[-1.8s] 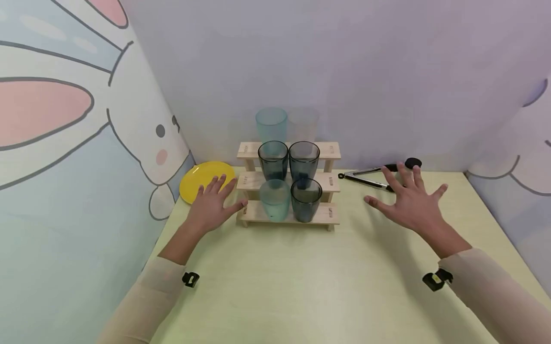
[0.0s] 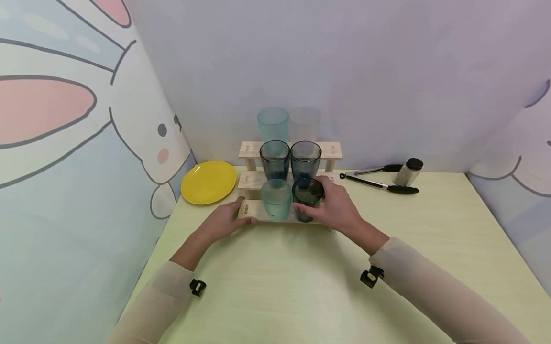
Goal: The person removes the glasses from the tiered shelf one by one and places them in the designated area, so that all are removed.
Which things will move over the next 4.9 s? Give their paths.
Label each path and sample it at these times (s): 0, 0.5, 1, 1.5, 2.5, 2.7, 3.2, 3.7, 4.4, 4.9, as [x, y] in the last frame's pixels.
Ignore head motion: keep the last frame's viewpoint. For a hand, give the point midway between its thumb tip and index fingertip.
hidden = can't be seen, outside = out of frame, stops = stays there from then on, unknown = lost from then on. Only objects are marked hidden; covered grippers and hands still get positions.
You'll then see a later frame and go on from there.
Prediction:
dark gray glass: [307, 199] [311, 200] [332, 197] [362, 196] [371, 198] stops
right hand: [304, 194] [307, 195] [331, 192] [361, 190] [373, 190] [373, 190] [374, 186] [357, 183] [303, 196] [281, 197]

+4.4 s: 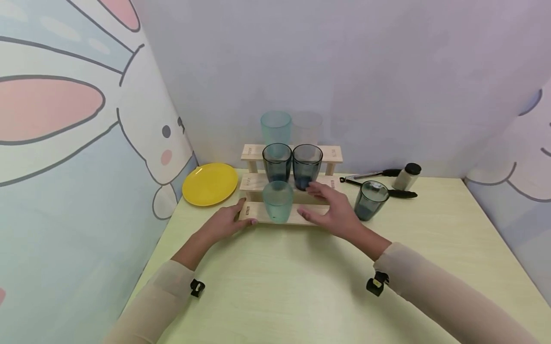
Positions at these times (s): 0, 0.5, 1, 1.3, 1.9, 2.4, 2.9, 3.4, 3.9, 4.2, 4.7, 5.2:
frosted teal glass: [278, 202] [278, 202] [279, 201] [277, 201] [286, 201] [305, 201] [328, 204] [349, 209] [377, 213] [393, 214] [408, 209] [403, 204]
right hand: [304, 197] [283, 198] [276, 196] [274, 196] [281, 198] [301, 199] [326, 202] [348, 206] [376, 211] [392, 212] [409, 205] [404, 200]

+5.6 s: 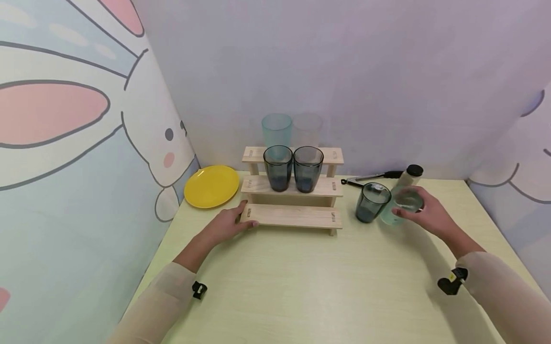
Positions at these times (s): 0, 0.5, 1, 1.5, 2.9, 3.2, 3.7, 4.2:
right hand: [402, 201] [402, 200] [404, 194] [401, 179] [333, 165] [319, 165] [309, 162] [304, 162]

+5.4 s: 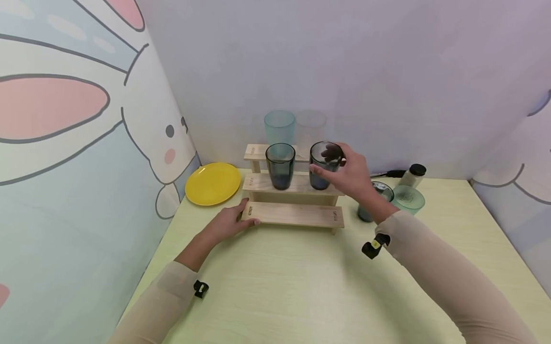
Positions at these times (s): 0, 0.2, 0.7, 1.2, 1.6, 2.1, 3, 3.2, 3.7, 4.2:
dark gray glass: [324, 165] [332, 165] [357, 166] [381, 166] [402, 167] [428, 170] [453, 176] [450, 181] [443, 197] [437, 205]
right hand: [320, 157] [329, 158] [354, 159] [378, 159] [401, 159] [427, 162] [452, 171] [450, 177] [446, 193] [438, 201]

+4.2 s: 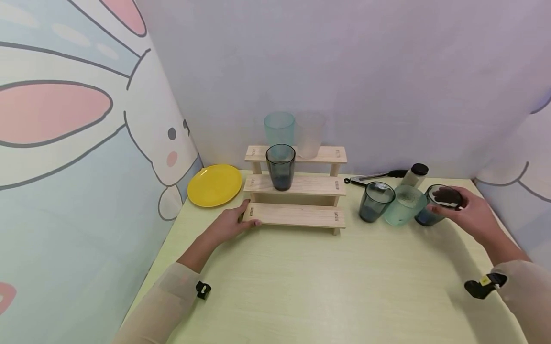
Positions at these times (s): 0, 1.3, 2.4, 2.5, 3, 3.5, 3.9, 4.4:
right hand: [440, 201] [442, 176] [347, 160] [339, 160] [302, 164] [279, 159] stops

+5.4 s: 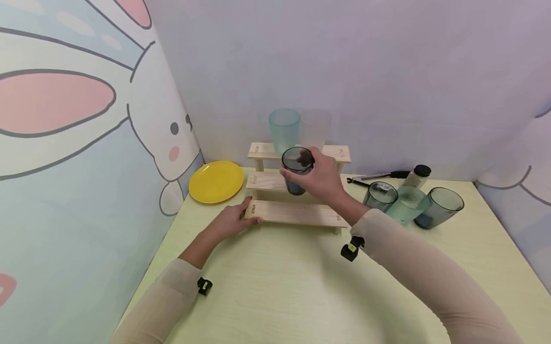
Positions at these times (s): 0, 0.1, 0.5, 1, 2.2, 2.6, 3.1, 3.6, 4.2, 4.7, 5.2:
dark gray glass: [297, 170] [301, 172] [317, 176] [336, 183] [371, 213] [381, 223] stops
right hand: [291, 163] [295, 165] [311, 171] [333, 175] [370, 211] [379, 220] [385, 221] [385, 219] [390, 217] [395, 193] [374, 165]

